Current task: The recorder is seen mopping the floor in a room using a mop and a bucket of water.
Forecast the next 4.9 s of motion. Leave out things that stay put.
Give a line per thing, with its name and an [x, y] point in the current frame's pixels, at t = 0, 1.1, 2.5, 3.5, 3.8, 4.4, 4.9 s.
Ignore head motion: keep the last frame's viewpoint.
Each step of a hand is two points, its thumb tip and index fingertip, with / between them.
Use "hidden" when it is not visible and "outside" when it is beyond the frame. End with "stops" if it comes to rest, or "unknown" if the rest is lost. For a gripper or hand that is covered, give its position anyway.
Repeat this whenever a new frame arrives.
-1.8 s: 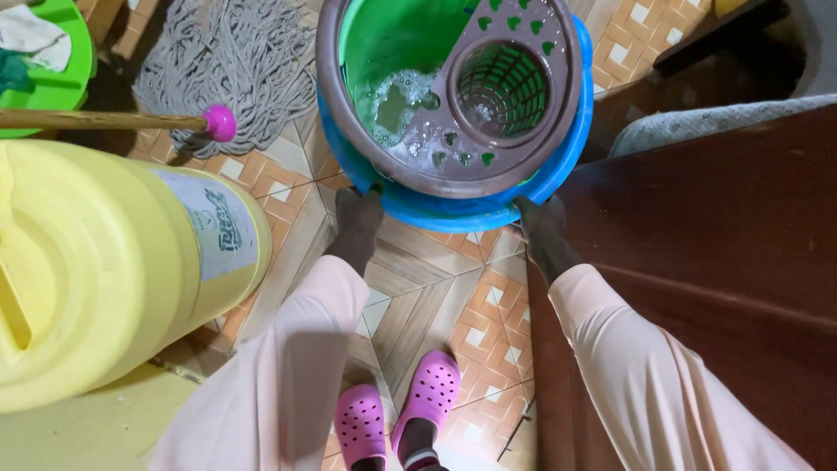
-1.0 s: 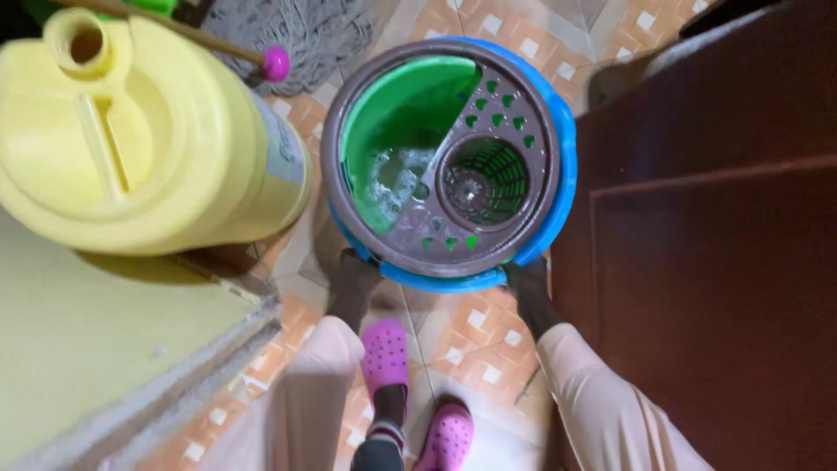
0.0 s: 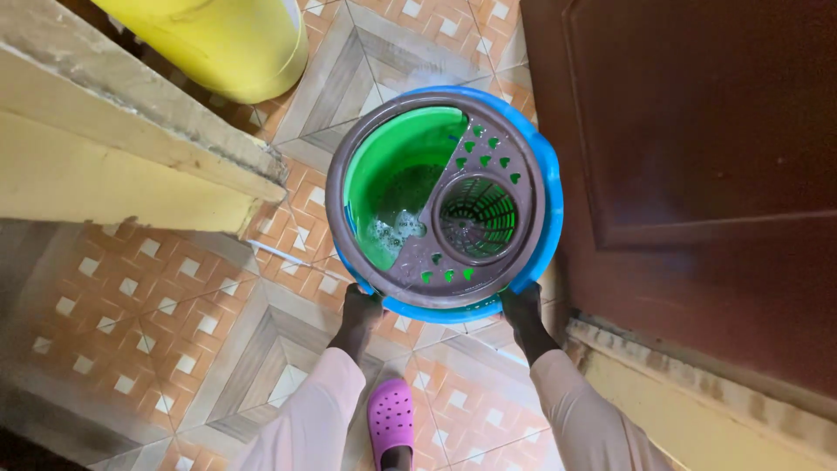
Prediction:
green wringer mop bucket nested in a blue basin: [442, 203] [446, 370] [544, 449] outside outside hidden hidden
left hand: [388, 282]/[375, 285] [393, 446]/[386, 423] outside/[454, 468] outside outside [421, 228]/[416, 229] [226, 58]/[203, 71]
right hand: [499, 287]/[501, 280] [491, 445]/[512, 447] outside outside outside [514, 234]/[491, 230] [353, 56]/[343, 67]

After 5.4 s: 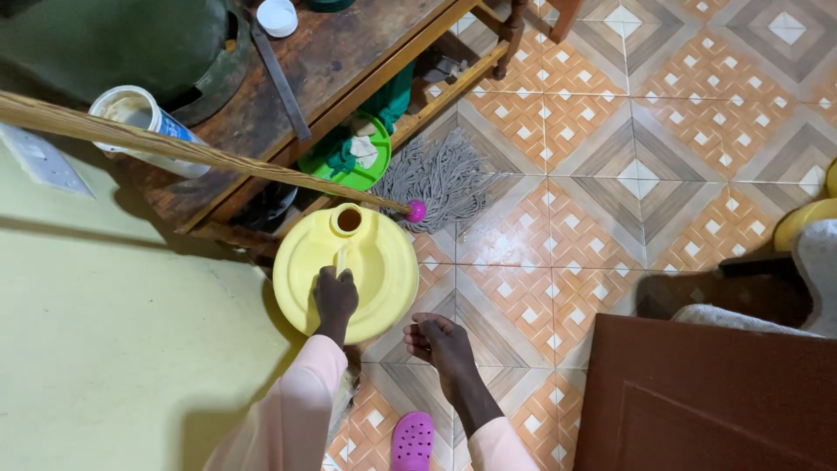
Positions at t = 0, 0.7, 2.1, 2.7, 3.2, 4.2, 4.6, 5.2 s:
yellow plastic jerrycan: [345, 272] [375, 335] outside outside outside outside outside hidden
left hand: [346, 271]/[331, 269] [377, 335]/[371, 339] outside outside outside outside outside [495, 316]/[482, 279]
right hand: [424, 319]/[413, 319] [419, 341]/[412, 341] outside outside outside outside outside [674, 349]/[583, 297]

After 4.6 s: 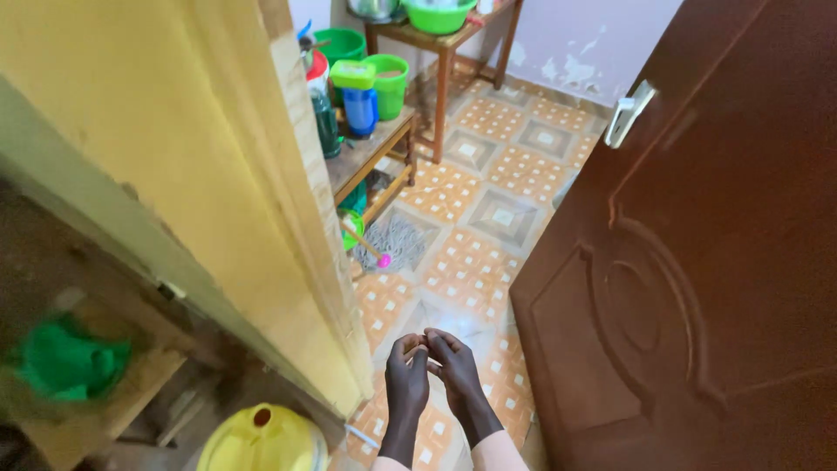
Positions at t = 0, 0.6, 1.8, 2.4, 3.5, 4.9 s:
grey string mop with wooden handle: [373, 250] [373, 250] [356, 142] [457, 77] [584, 111] [557, 178]
left hand: [421, 349]/[415, 337] [397, 218]/[394, 217] [359, 139]/[362, 151] [471, 117]/[465, 124] [602, 147]/[601, 150] [560, 226]/[561, 229]
right hand: [434, 336]/[425, 333] [421, 200]/[412, 204] [385, 85]/[377, 57] [456, 49]/[460, 73] [590, 86]/[586, 102] [589, 116]/[585, 132]

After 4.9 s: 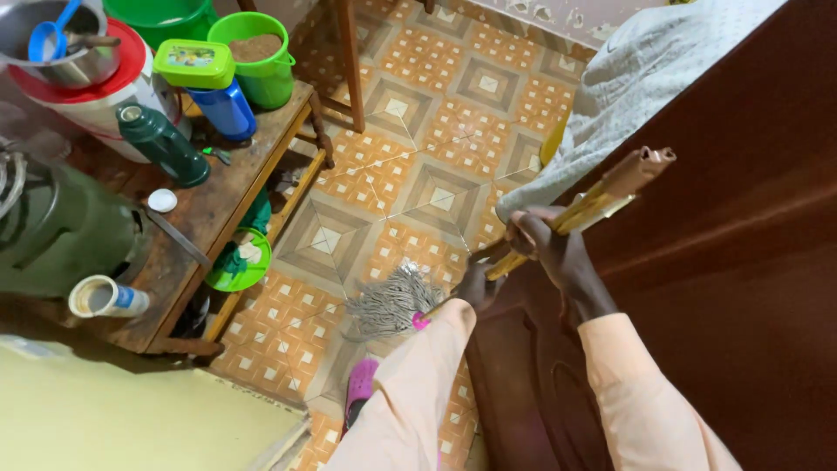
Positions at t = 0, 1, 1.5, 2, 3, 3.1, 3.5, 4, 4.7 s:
grey string mop with wooden handle: [484, 277] [359, 358] [477, 419] outside outside outside outside outside outside
left hand: [503, 279]/[505, 281] [374, 350]/[368, 346] [492, 397]/[487, 396] outside outside outside outside outside outside
right hand: [518, 217]/[514, 241] [422, 327]/[410, 337] [557, 425]/[537, 442] outside outside outside outside outside outside

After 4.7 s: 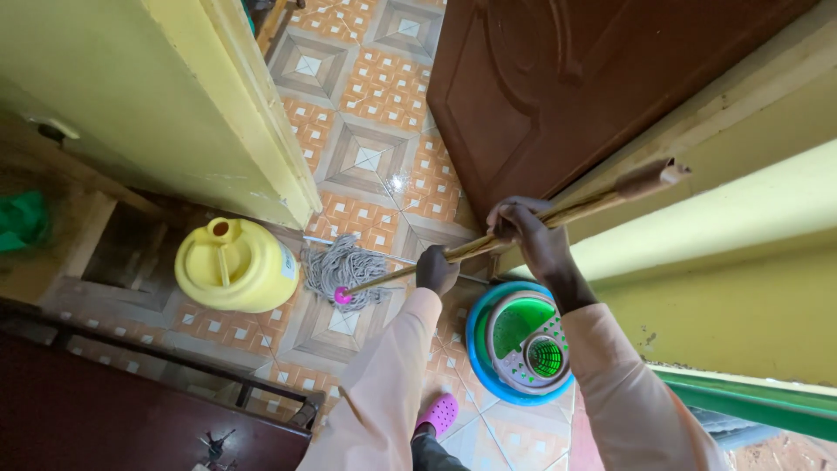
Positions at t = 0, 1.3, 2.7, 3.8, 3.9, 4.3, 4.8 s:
grey string mop with wooden handle: [445, 258] [472, 140] [593, 193] [603, 208] [611, 194] [559, 260] [554, 249]
left hand: [458, 254]/[449, 249] [492, 128]/[484, 111] [691, 131]/[656, 148] [657, 184]/[643, 188] [668, 171]/[662, 177] [567, 278]/[562, 277] [562, 268]/[548, 262]
right hand: [506, 208]/[493, 223] [473, 209]/[473, 181] [553, 210]/[557, 203] [582, 209]/[592, 203] [588, 206]/[601, 195] [535, 281]/[539, 267] [526, 275]/[529, 273]

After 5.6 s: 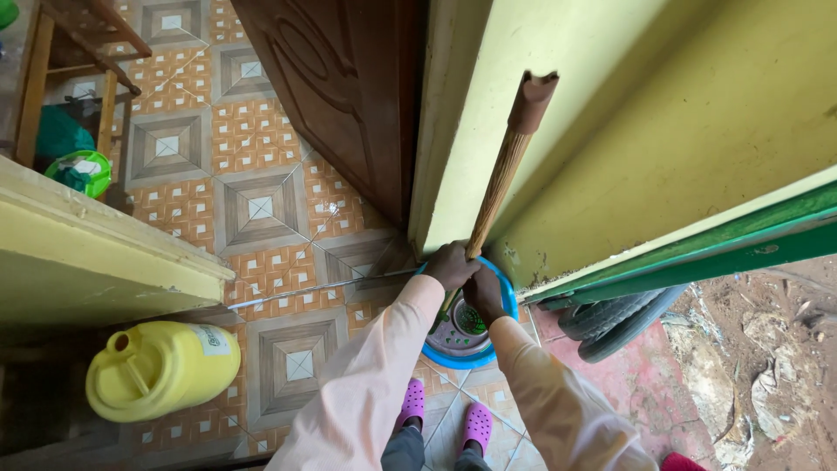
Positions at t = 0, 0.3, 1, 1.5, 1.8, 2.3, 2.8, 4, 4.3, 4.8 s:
grey string mop with wooden handle: [475, 246] [468, 216] [467, 206] [534, 176] [538, 189] [531, 210] [525, 192] [532, 220] [524, 228] [521, 237]
left hand: [478, 263]/[476, 252] [462, 232]/[452, 209] [456, 238]/[447, 236] [528, 191]/[530, 173] [545, 180]/[544, 167] [525, 211]/[526, 210] [526, 196]/[524, 188] [528, 243]/[521, 233] [512, 259]/[497, 251] [512, 264]/[512, 255]
right hand: [461, 274]/[464, 271] [457, 226]/[462, 222] [483, 162]/[509, 180] [524, 147]/[515, 150] [536, 137]/[523, 140] [524, 170]/[514, 171] [516, 148]/[508, 151] [522, 218]/[518, 215] [503, 228]/[514, 227] [503, 248]/[521, 255]

